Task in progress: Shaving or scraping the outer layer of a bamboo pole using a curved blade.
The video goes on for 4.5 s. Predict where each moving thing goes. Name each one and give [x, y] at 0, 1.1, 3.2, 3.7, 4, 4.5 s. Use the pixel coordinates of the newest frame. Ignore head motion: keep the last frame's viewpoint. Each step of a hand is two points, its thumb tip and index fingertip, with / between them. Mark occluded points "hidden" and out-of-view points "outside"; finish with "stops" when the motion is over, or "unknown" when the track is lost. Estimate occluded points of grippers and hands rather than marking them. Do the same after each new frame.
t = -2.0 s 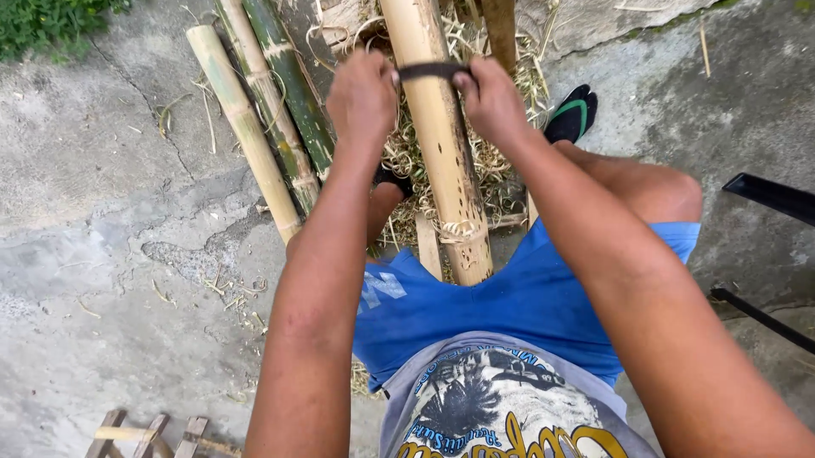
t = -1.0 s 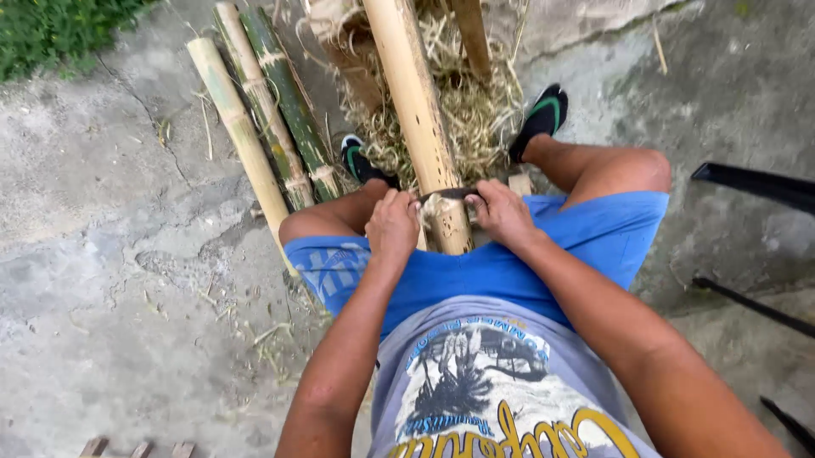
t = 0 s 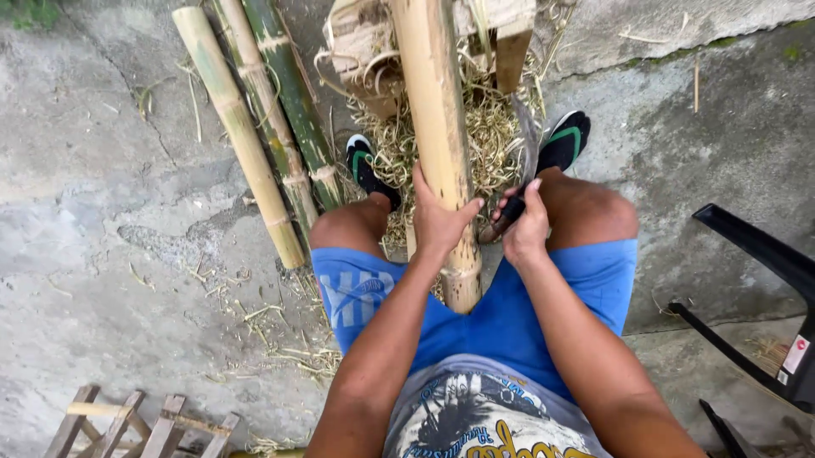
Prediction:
curved sickle blade: [530, 153] outside hidden [428, 35] [437, 85] [443, 167]
left hand: [478, 202]/[411, 160] outside outside [382, 38]/[372, 46] [395, 92]/[383, 100] [405, 173]/[394, 178]
right hand: [539, 179]/[512, 192] outside outside [445, 39]/[465, 56] [452, 91]/[473, 100] [462, 173]/[480, 176]

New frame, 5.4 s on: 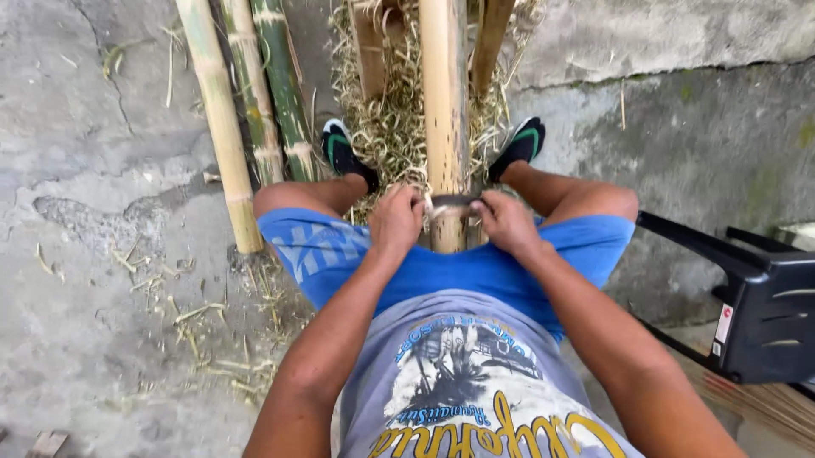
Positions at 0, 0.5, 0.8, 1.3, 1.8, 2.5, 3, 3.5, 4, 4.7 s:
curved sickle blade: [457, 201] [455, 104] [453, 102] [450, 100] [452, 190] outside outside [459, 2] [459, 87] [451, 212]
left hand: [421, 195]/[414, 192] [419, 103]/[413, 103] unknown
right hand: [475, 196]/[486, 201] [473, 109]/[486, 119] [479, 0]/[482, 11] [463, 102]/[482, 110] [466, 196]/[476, 200] outside outside [474, 7]/[489, 23] [473, 95]/[487, 102] [465, 217]/[474, 220]

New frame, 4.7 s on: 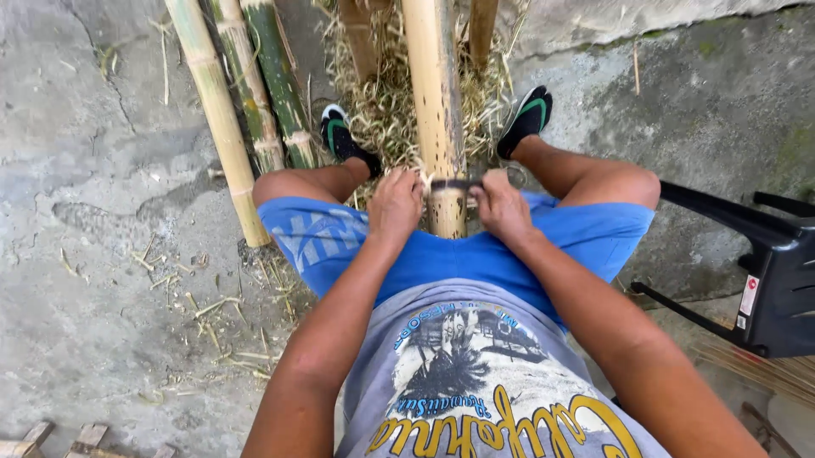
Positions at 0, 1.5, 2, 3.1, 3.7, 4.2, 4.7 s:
curved sickle blade: [458, 184] hidden outside [462, 190] [447, 77] outside outside
left hand: [418, 187]/[414, 186] outside outside [393, 183]/[404, 190] [407, 71]/[408, 72] unknown
right hand: [474, 189]/[484, 191] outside outside/[493, 6] [477, 199]/[488, 199] [467, 82]/[479, 88] outside outside

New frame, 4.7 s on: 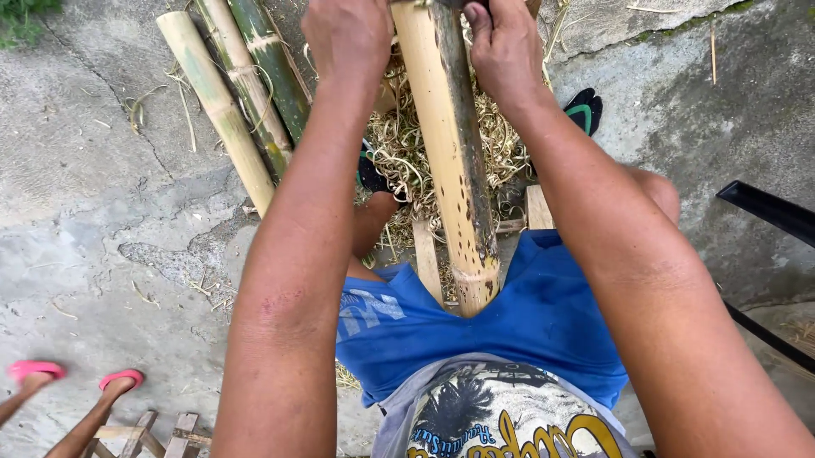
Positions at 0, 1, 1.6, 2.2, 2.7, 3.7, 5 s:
curved sickle blade: [456, 3] [481, 218] [479, 271] [458, 28] outside [502, 234] [522, 117]
left hand: outside/[372, 12] [439, 225]/[432, 229] [441, 286]/[433, 286] [410, 14]/[397, 16] outside [468, 242]/[455, 244] [481, 243]/[446, 195]
right hand: [474, 2]/[481, 2] [498, 221]/[512, 223] [500, 271]/[507, 268] [482, 42]/[489, 57] [490, 2]/[498, 21] [519, 235]/[530, 235] [541, 163]/[531, 171]

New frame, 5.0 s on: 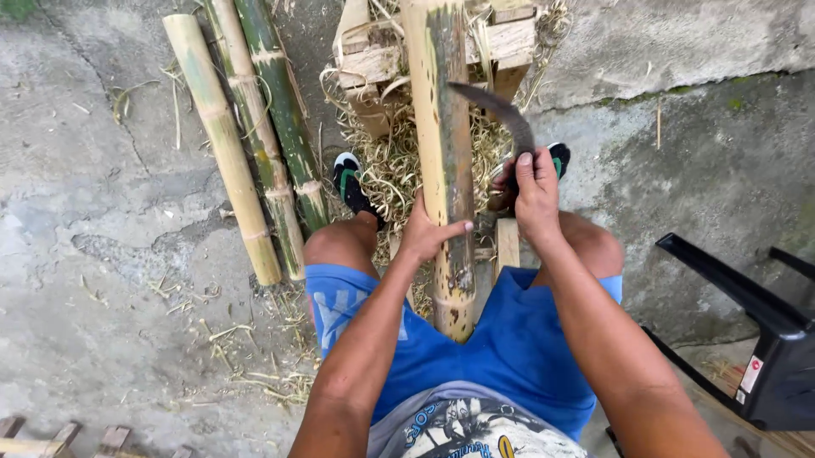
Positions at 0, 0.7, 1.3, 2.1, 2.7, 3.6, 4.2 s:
curved sickle blade: [512, 117] [447, 27] outside [464, 155] outside [461, 172] [462, 288]
left hand: [471, 222]/[441, 184] [404, 30]/[405, 33] outside [423, 154]/[412, 160] outside [421, 177]/[412, 177] [423, 292]/[422, 293]
right hand: [525, 154]/[516, 162] [475, 35]/[492, 49] outside/[485, 10] [487, 151]/[501, 161] outside/[496, 4] [481, 175]/[499, 181] [485, 287]/[499, 291]

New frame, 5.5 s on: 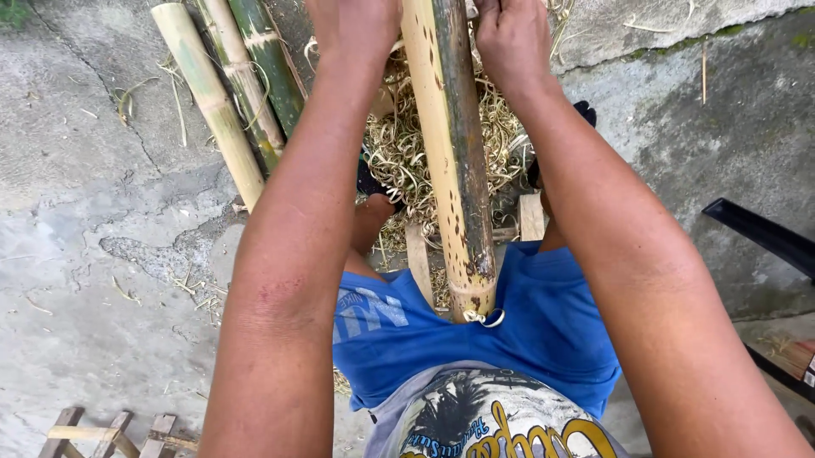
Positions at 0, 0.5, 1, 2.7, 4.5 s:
curved sickle blade: hidden [469, 84] [477, 210] hidden [446, 177]
right hand: outside/[490, 2] [492, 92]/[507, 108] [496, 212]/[509, 216] [488, 3]/[489, 9] [477, 188]/[490, 196]

